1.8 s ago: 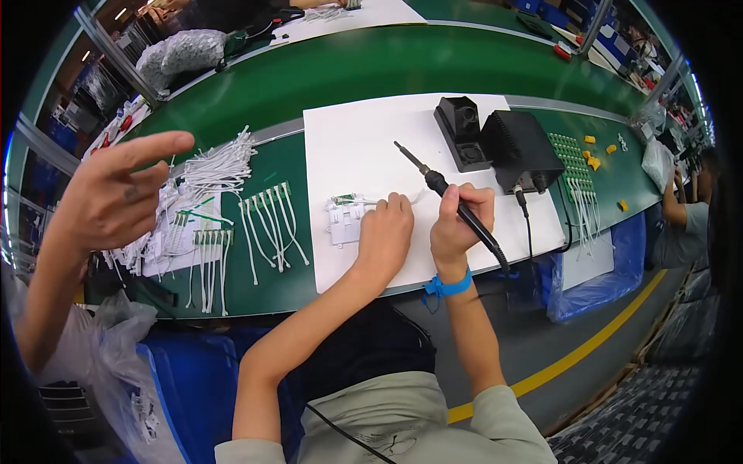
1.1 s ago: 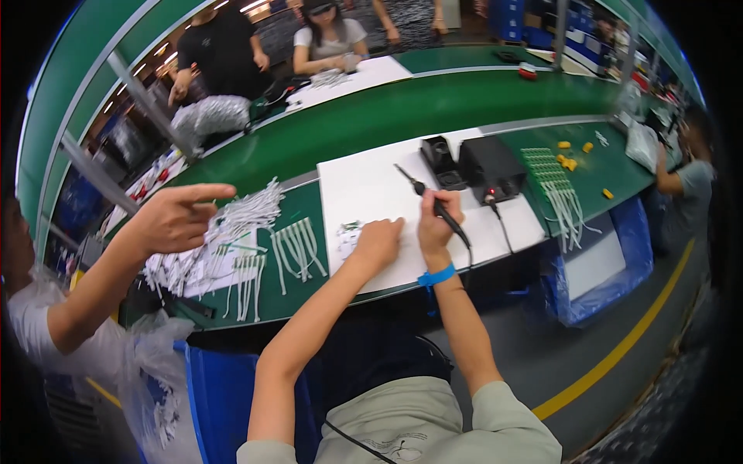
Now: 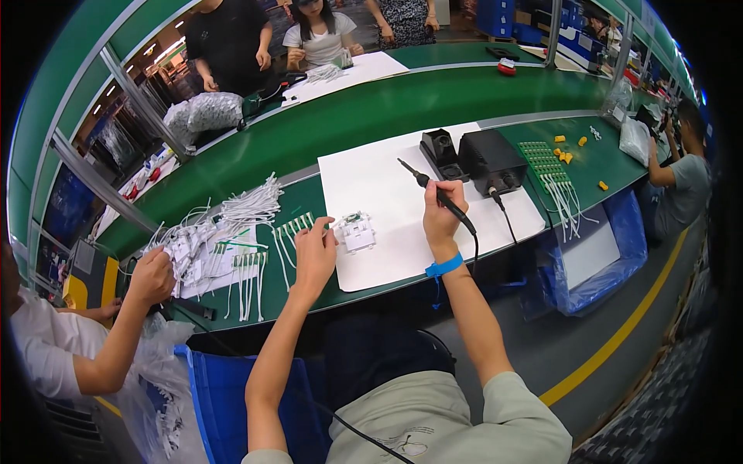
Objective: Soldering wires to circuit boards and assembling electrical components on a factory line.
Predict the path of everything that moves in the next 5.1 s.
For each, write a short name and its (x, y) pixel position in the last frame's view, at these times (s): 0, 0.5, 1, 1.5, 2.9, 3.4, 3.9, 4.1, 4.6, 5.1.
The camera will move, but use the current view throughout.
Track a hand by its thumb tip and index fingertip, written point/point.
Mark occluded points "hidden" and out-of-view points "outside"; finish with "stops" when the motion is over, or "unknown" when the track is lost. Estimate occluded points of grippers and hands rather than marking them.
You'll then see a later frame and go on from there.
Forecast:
black soldering iron: (440, 196) (441, 197) (436, 198) (442, 194) (442, 196) (458, 193) (468, 184) (464, 187) (449, 191) (449, 190)
large green circuit board panel with wires: (544, 167) (544, 167) (544, 167) (544, 167) (542, 164) (595, 164) (351, 281) (263, 315) (220, 302) (131, 254)
left hand: (329, 232)/(331, 224) (332, 258)/(340, 237) (332, 264)/(340, 237) (374, 233)/(367, 220) (438, 184)/(453, 199) (456, 183)/(469, 198) (464, 171)/(475, 181) (460, 173)/(471, 182) (440, 179)/(453, 189) (442, 177)/(458, 189)
right hand: (428, 179)/(434, 186) (429, 182)/(437, 187) (422, 184)/(430, 186) (428, 196)/(433, 179) (547, 177)/(569, 179) (615, 183)/(620, 179) (442, 296)/(434, 260) (307, 313)/(305, 301) (233, 310)/(234, 294) (494, 197)/(500, 179)

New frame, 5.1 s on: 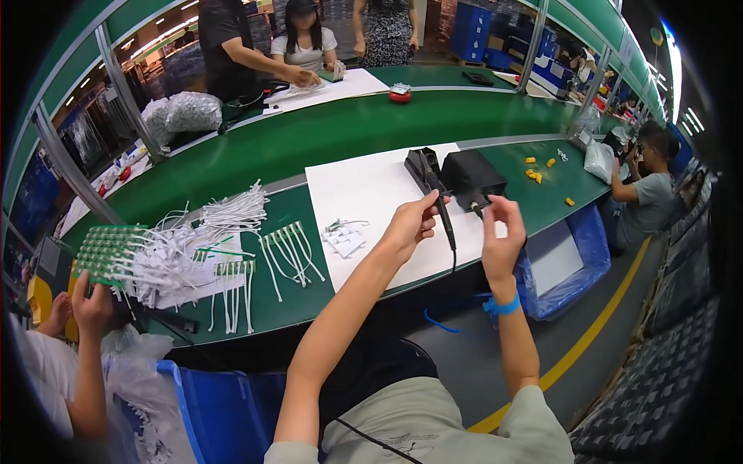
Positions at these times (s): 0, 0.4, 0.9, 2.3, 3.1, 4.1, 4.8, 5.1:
black soldering iron: (440, 203) (465, 209) (493, 201) (392, 200) (402, 210) (386, 219) (387, 206) (396, 219)
left hand: (435, 191)/(448, 203) (460, 199)/(470, 214) (391, 242)/(380, 220) (323, 285)/(327, 253) (339, 269)/(334, 252) (345, 270)/(338, 248) stops
right hand: (484, 209)/(491, 194) (449, 223)/(473, 196) (493, 215)/(495, 190) (398, 190)/(390, 194) (387, 207)/(395, 201) (384, 224)/(384, 213) (385, 208)/(386, 200) (398, 212)/(399, 216)

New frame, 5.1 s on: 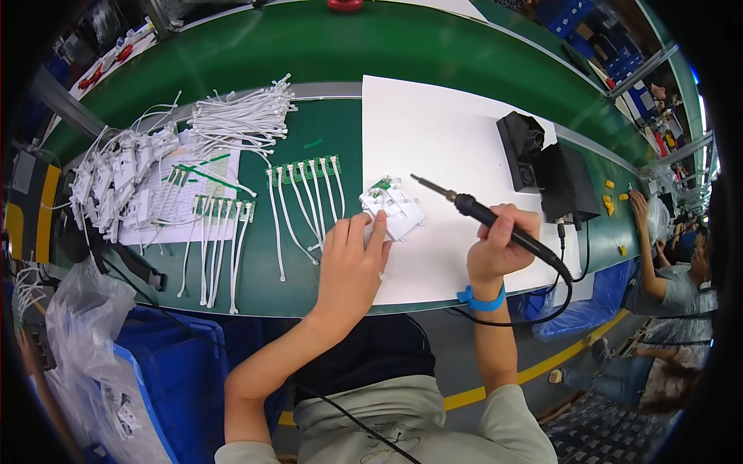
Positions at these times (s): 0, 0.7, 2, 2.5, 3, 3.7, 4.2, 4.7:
black soldering iron: (490, 218) (445, 238) (445, 232) (465, 238) (585, 181) (555, 147) (543, 142) (545, 142)
left hand: (384, 246)/(383, 214) (386, 243)/(384, 213) (387, 245)/(383, 215) (386, 245)/(385, 216) (382, 245)/(378, 216) (379, 246)/(375, 216) (374, 240)/(371, 213) (373, 236)/(375, 211)
right hand: (500, 212)/(494, 213) (423, 223)/(439, 221) (423, 215)/(438, 217) (454, 232)/(471, 229) (591, 167)/(586, 177) (544, 133)/(540, 139) (532, 129)/(535, 134) (542, 201)/(534, 190)

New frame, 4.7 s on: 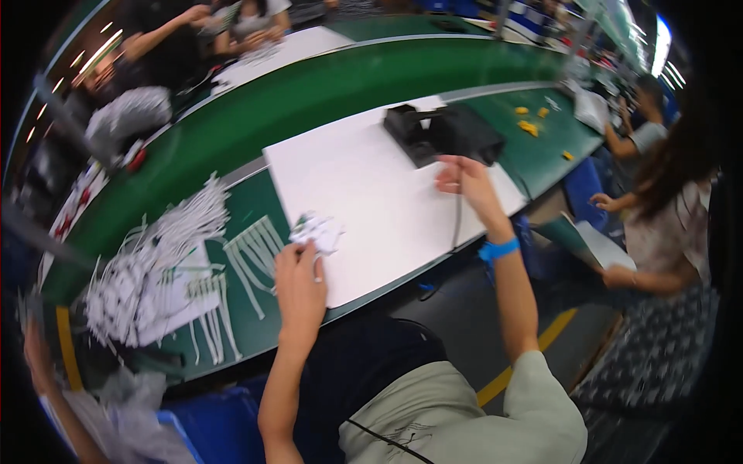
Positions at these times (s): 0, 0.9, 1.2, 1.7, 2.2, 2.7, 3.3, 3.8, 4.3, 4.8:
white plastic housing with wired board: (317, 233) (319, 223) (309, 242) (123, 224) (104, 273) (110, 287) hidden hidden hidden hidden
small green circuit board with white wire: hidden hidden hidden hidden hidden hidden hidden (170, 274) (159, 257) (162, 248)
left hand: (317, 261)/(310, 242) (299, 267)/(278, 247) (316, 266)/(310, 249) (125, 231)/(127, 238) (95, 273)/(101, 290) (109, 286)/(105, 296) (109, 285)/(99, 278) (177, 280)/(163, 276) (161, 263)/(156, 261) (167, 254)/(164, 254)
right hand: (448, 163)/(440, 159) (327, 241)/(338, 201) (315, 270)/(332, 219) (318, 255)/(315, 211) (324, 254)/(319, 219) (323, 254)/(317, 223) (321, 254)/(314, 227) (323, 250)/(315, 227) (324, 244)/(314, 225) (195, 305)/(192, 292)

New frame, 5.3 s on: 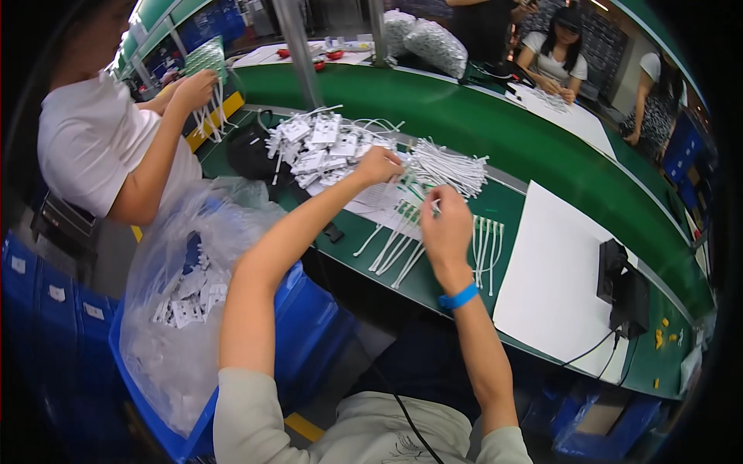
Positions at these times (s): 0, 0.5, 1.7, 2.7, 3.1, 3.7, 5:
white plastic housing: hidden hidden (179, 244) (412, 271) (401, 269) (402, 289) (407, 278)
small green circuit board with white wire: (434, 205) (463, 198) (463, 190) (464, 255) (449, 262) (432, 270) (431, 276)
left hand: (402, 173)/(396, 168) (360, 234)/(346, 224) (199, 256)/(171, 232) (410, 283)/(412, 235) (410, 304)/(387, 249) (414, 321)/(391, 292) (412, 309)/(406, 249)
right hand: (429, 198)/(433, 196) (465, 199)/(467, 188) (461, 199)/(461, 183) (468, 261)/(473, 243) (447, 273)/(453, 256) (423, 280)/(440, 264) (431, 274)/(425, 265)

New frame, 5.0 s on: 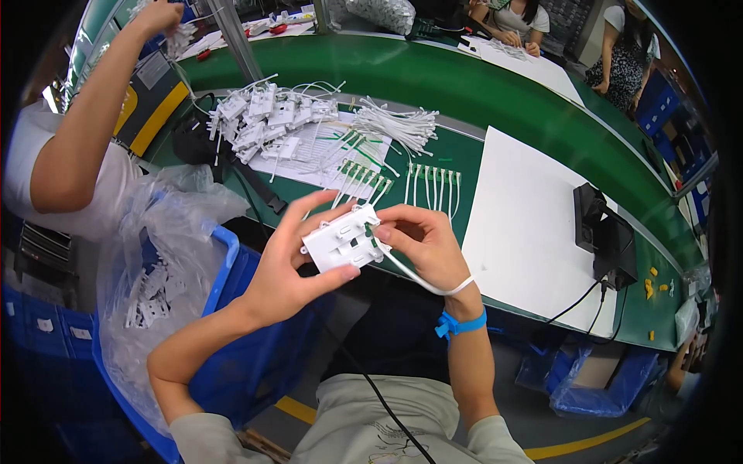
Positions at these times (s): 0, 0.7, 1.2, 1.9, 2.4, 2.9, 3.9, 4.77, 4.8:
white plastic housing: (342, 240) (326, 242) (358, 234) (483, 227) (494, 233) (499, 232) hidden (483, 233) (483, 233)
small green circuit board with white wire: (375, 235) (339, 228) (378, 232) (494, 226) (503, 233) (504, 229) hidden (498, 233) (498, 233)
left hand: (353, 274)/(338, 208) (336, 238)/(333, 228) (402, 240)/(401, 224) (506, 233)/(506, 215) (504, 247)/(512, 229) (502, 248)/(512, 234) unknown
right hand: (374, 233)/(368, 224) (353, 236)/(356, 223) (411, 258)/(408, 240) (589, 200)/(597, 214) (600, 200)/(599, 206) (605, 205)/(604, 209) (604, 205)/(603, 214) stops

